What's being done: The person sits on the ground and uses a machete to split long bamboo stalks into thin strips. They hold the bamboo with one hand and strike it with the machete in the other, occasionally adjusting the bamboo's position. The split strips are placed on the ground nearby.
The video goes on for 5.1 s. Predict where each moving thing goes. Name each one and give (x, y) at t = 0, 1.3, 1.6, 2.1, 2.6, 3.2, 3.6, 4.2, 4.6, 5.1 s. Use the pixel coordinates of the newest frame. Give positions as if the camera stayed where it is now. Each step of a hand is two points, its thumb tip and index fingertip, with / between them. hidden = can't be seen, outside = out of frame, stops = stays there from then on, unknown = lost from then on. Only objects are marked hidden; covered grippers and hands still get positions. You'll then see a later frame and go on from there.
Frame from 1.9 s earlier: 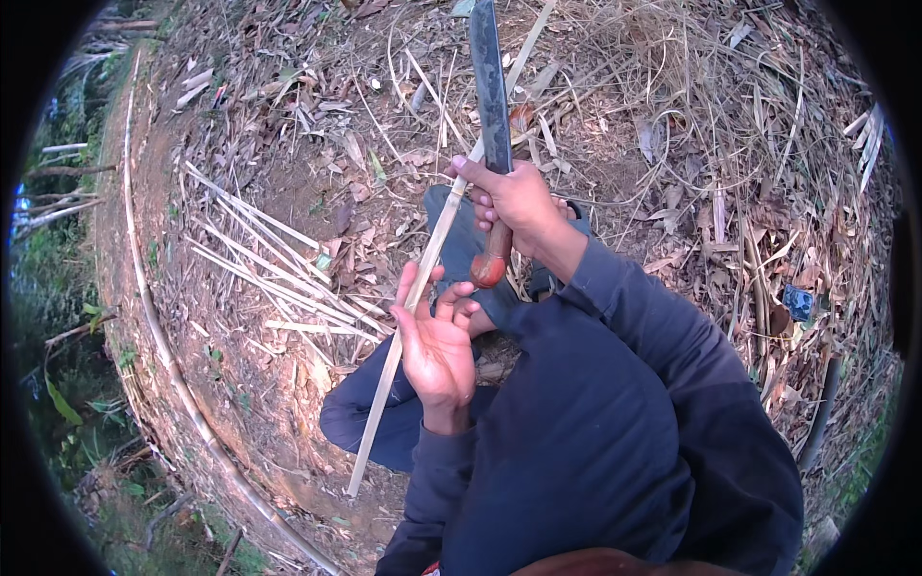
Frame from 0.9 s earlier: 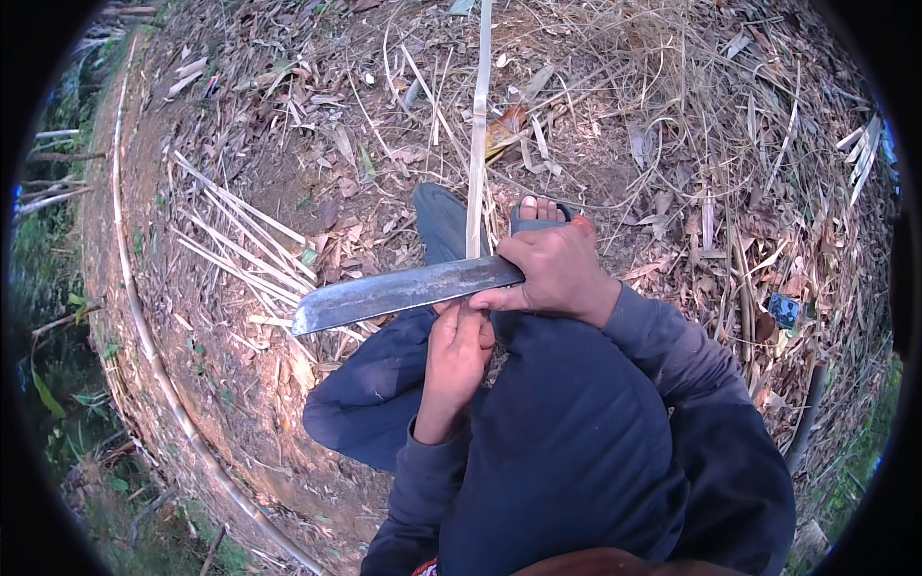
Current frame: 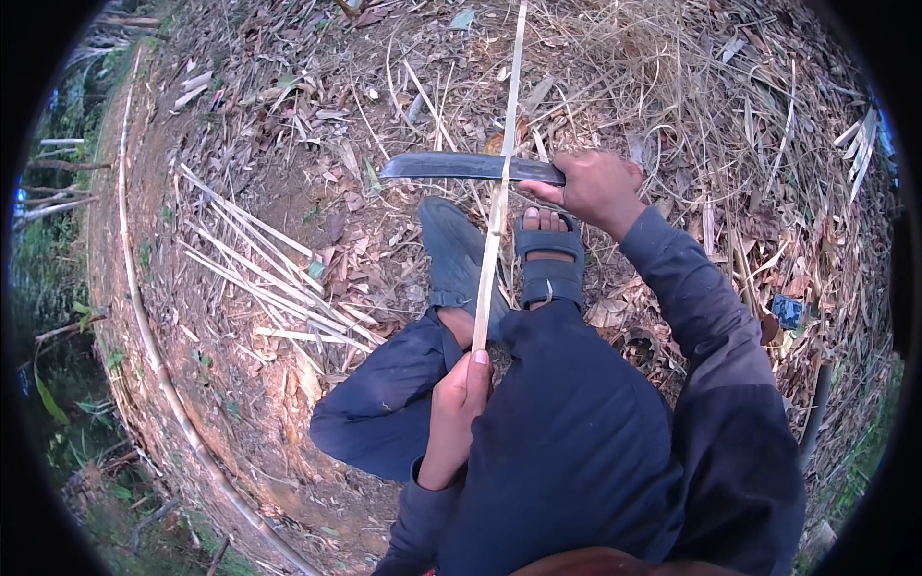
machete with a wooden handle: (490, 167) (534, 70) (415, 266) (453, 323) (454, 247) (528, 86) (453, 233) (549, 86) (464, 217) (505, 174)
long thin bamboo strip: (498, 204) (243, 247) (387, 203) (474, 217) (489, 201) (513, 201) (505, 197) (518, 202) (475, 237) (489, 246)
left hand: (479, 350)/(491, 380) (316, 427)/(336, 446) (403, 315)/(423, 338) (473, 340)/(470, 329) (488, 335)/(486, 339) (491, 382)/(484, 391) (490, 362)/(484, 375) (493, 397)/(489, 398) (483, 385)/(482, 401) (485, 385)/(486, 401)
right hand: (518, 191)/(562, 176) (553, 93)/(576, 134) (460, 277)/(502, 247) (494, 315)/(528, 269) (506, 257)/(551, 245) (553, 146)/(582, 167) (500, 270)/(542, 244) (570, 140)/(590, 165) (511, 247)/(555, 230) (515, 215)/(544, 226)

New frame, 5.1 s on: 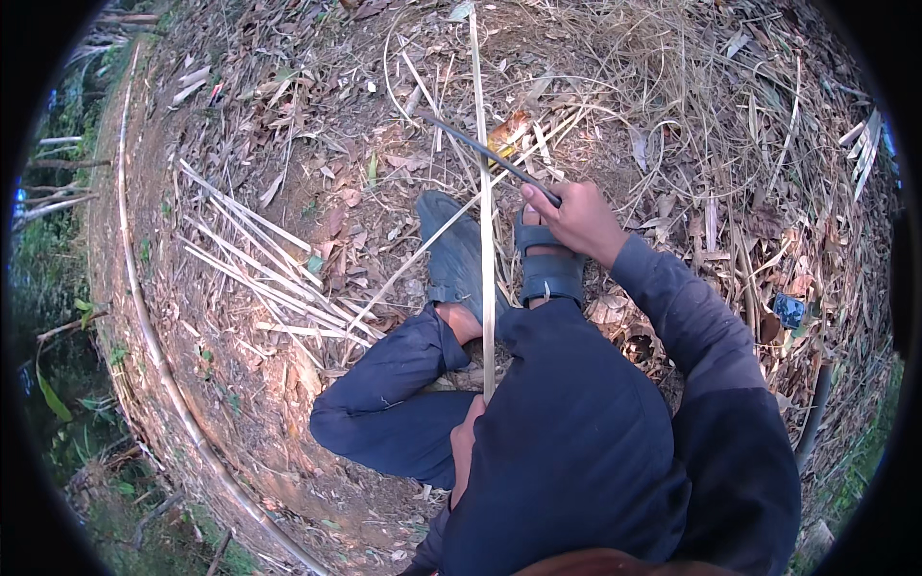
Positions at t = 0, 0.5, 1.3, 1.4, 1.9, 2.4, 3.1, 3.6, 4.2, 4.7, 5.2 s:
machete with a wooden handle: (504, 164) (431, 288) (384, 164) (374, 178) (401, 296) (419, 309) (428, 315) (445, 291) (440, 250) (430, 257) (444, 285)
long thin bamboo strip: (487, 238) (446, 239) (413, 223) (416, 222) (439, 222) (453, 221) (452, 224) (473, 255) (485, 264) (479, 230) (478, 218)
left hand: (481, 379)/(482, 395) (452, 349)/(472, 364) (409, 291)/(437, 293) (412, 274)/(444, 282) (443, 295)/(457, 327) (456, 307)/(475, 332) (452, 346)/(468, 367) (457, 376)/(466, 387) (481, 339)/(467, 332) (470, 281)/(481, 304) (469, 304)/(479, 317)
right hand: (513, 207)/(544, 218) (460, 309)/(481, 285) (405, 244)/(418, 242) (413, 250)/(424, 240) (446, 303)/(481, 254) (468, 281)/(513, 240) (470, 283)/(507, 240) (478, 293)/(514, 259) (481, 276)/(502, 260) (467, 281)/(499, 263) (485, 276)/(525, 241)

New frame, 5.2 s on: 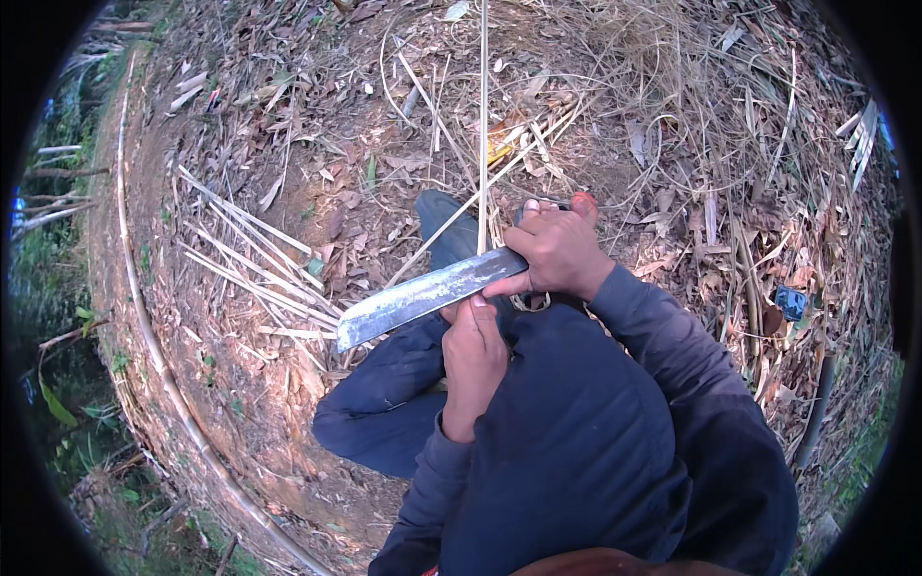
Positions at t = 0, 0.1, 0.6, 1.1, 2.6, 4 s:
machete with a wooden handle: (449, 284) (482, 160) (446, 292) (445, 295) (540, 64) (467, 188)
long thin bamboo strip: (483, 216) (486, 216) (476, 212) (484, 209) (397, 238) (232, 341)
left hand: (475, 302)/(485, 316) (478, 321)/(489, 336) (473, 313)/(483, 314) (488, 330)/(487, 329) (432, 400)/(459, 409) (244, 356)/(269, 355)
right hand: (491, 275)/(531, 239) (516, 200)/(553, 195) (493, 298)/(533, 256) (491, 290)/(534, 254) (555, 86)/(552, 144) (508, 213)/(525, 237)

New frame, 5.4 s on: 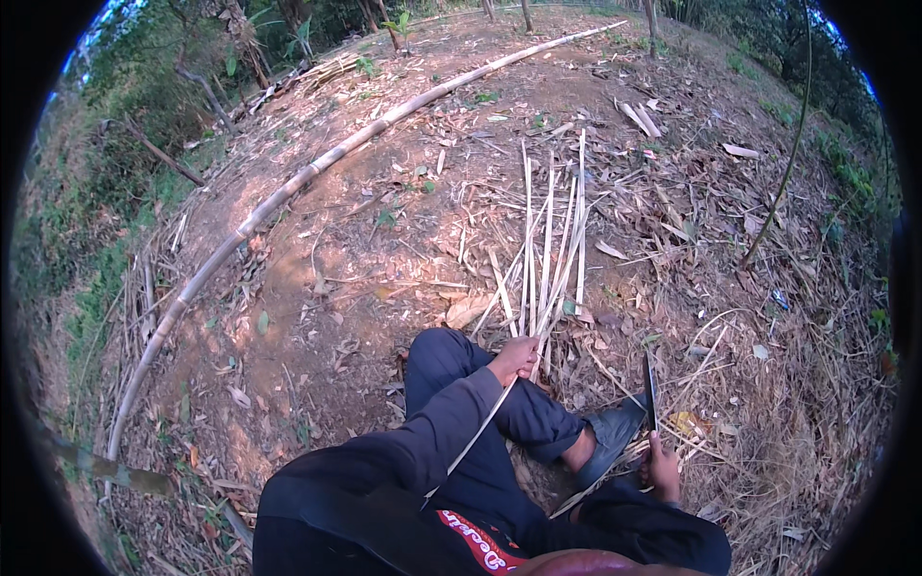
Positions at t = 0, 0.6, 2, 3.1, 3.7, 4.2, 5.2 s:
long thin bamboo strip: (539, 334) (538, 337) (529, 341) (546, 331) (545, 330) (547, 330) (333, 254)
left hand: (539, 336)/(534, 347) (538, 336)/(535, 348) (537, 340)/(537, 350) (548, 341)/(548, 353) (548, 340)/(549, 352) (550, 340)/(550, 351) (455, 288)/(477, 276)

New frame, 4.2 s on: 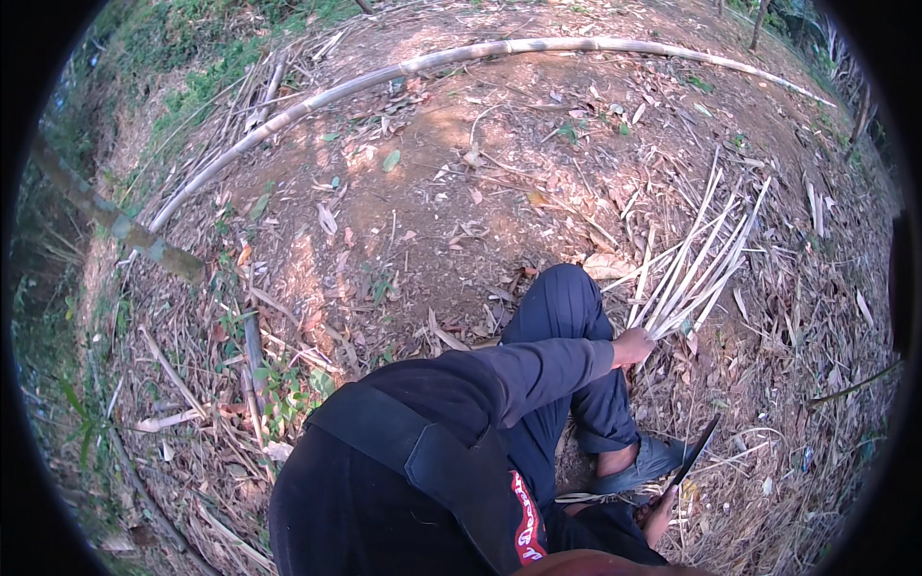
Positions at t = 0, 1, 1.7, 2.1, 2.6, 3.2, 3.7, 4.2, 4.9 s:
machete with a wooden handle: (689, 461) (688, 459) (685, 456) (690, 455) (778, 440) (685, 419) (724, 429) (720, 445) (756, 429)
long thin bamboo strip: (655, 333) (540, 141) (539, 339) (525, 341) (695, 355) (731, 429) (747, 435) (751, 461) (732, 447)
left hand: (652, 343)/(645, 352) (647, 255)/(662, 255) (560, 346)/(555, 284) (544, 354)/(524, 343) (680, 360)/(664, 380) (678, 446)/(678, 450) (703, 441)/(679, 456) (705, 462)/(676, 475) (661, 453)/(637, 468)
right hand: (678, 488)/(654, 503) (678, 485)/(656, 503) (675, 481)/(650, 500) (678, 481)/(653, 501) (755, 472)/(737, 490) (682, 459)/(707, 470) (705, 470)/(717, 490) (708, 481)/(727, 496) (729, 463)/(726, 482)

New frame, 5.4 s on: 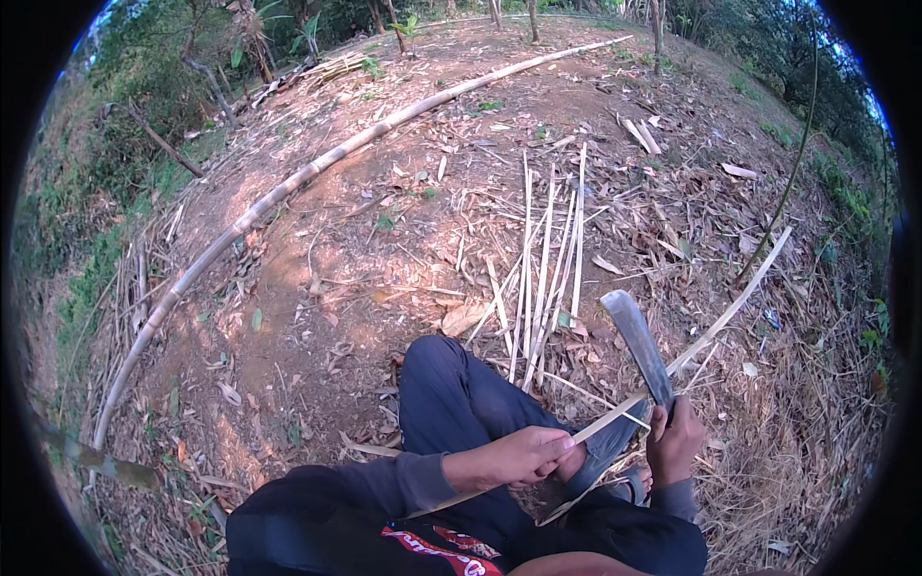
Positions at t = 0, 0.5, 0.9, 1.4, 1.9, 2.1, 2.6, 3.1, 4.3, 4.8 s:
machete with a wooden handle: (647, 360) (660, 352) (609, 386) (665, 369) (599, 397) (583, 415) (577, 408) (583, 406) (653, 349) (620, 364)
long thin bamboo strip: (634, 399) (620, 394) (613, 392) (599, 435) (589, 417) (589, 407) (585, 404) (585, 401) (595, 399) (585, 389)
left hand: (574, 434)/(560, 459) (546, 446)/(531, 466) (559, 434)/(546, 455) (554, 460)/(543, 473) (569, 434)/(563, 449) (577, 425)/(572, 442) (569, 426)/(561, 439) (568, 426)/(562, 437) (533, 441)/(522, 456) (541, 426)/(531, 446)
right hand: (649, 407)/(671, 414) (659, 396)/(673, 406) (619, 422)/(642, 428) (662, 404)/(656, 420) (617, 430)/(621, 445) (604, 440)/(618, 448) (596, 437)/(610, 447) (596, 426)/(606, 443) (647, 387)/(648, 406) (626, 399)/(648, 405)

